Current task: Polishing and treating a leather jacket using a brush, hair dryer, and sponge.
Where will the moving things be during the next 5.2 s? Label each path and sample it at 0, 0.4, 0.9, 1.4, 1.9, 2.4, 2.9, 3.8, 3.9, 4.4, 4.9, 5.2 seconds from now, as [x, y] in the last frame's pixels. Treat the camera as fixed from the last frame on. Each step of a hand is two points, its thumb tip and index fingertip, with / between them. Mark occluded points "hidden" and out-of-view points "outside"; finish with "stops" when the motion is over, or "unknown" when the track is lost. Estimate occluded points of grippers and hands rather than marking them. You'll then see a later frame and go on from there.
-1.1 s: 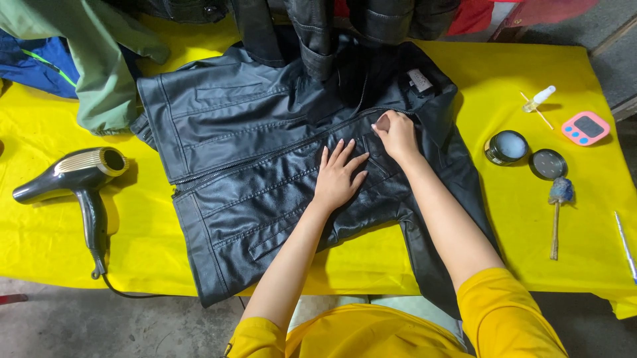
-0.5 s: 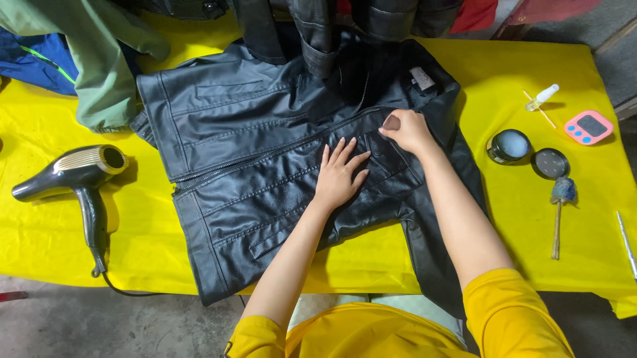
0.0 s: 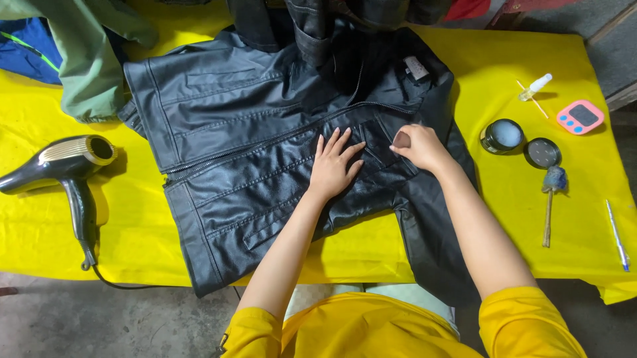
brown sponge: [401, 140] [400, 139] [392, 133] [456, 197] [433, 159] [415, 166] [434, 125] [443, 128] [458, 127] [519, 121] [507, 118] [506, 121]
black leather jacket: [296, 149] [296, 149] [296, 149] [296, 149] [296, 149] [296, 149] [299, 149] [317, 143] stops
left hand: [362, 161]/[365, 143] [362, 161]/[364, 143] [362, 162]/[365, 144] [378, 218]/[375, 189] [403, 237]/[400, 199] [369, 230]/[368, 198] [188, 218]/[174, 223] [243, 196]/[217, 169] [309, 192]/[296, 162] [412, 187]/[405, 161] [411, 187]/[404, 159] [371, 157]/[364, 142]
right hand: [393, 152]/[396, 143] [392, 149]/[396, 140] [384, 142]/[390, 132] [438, 209]/[456, 186] [415, 168]/[427, 158] [408, 171]/[414, 158] [422, 127]/[428, 111] [435, 124]/[440, 124] [460, 121]/[463, 122] [513, 126]/[519, 112] [501, 124]/[501, 118] [503, 127]/[504, 120]

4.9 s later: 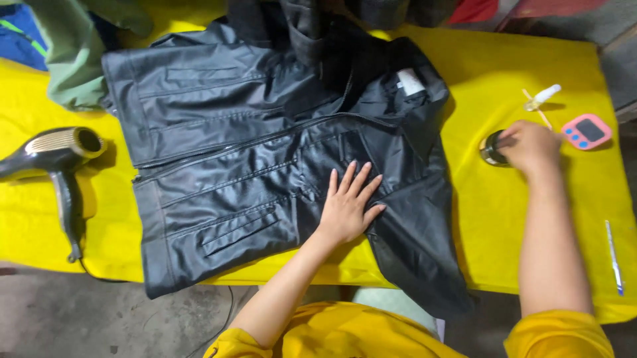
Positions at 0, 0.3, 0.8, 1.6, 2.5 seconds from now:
brown sponge: [506, 143] [504, 145] [364, 163] [328, 134] [314, 132]
left hand: [383, 210]/[380, 179] [342, 175]/[338, 158] [300, 134]/[288, 136] [289, 136]/[294, 134] [272, 141]/[275, 143]
right hand: [498, 149]/[499, 142] [500, 152]/[502, 145] [364, 165]/[358, 144] [316, 139]/[329, 121] [301, 136]/[312, 132]

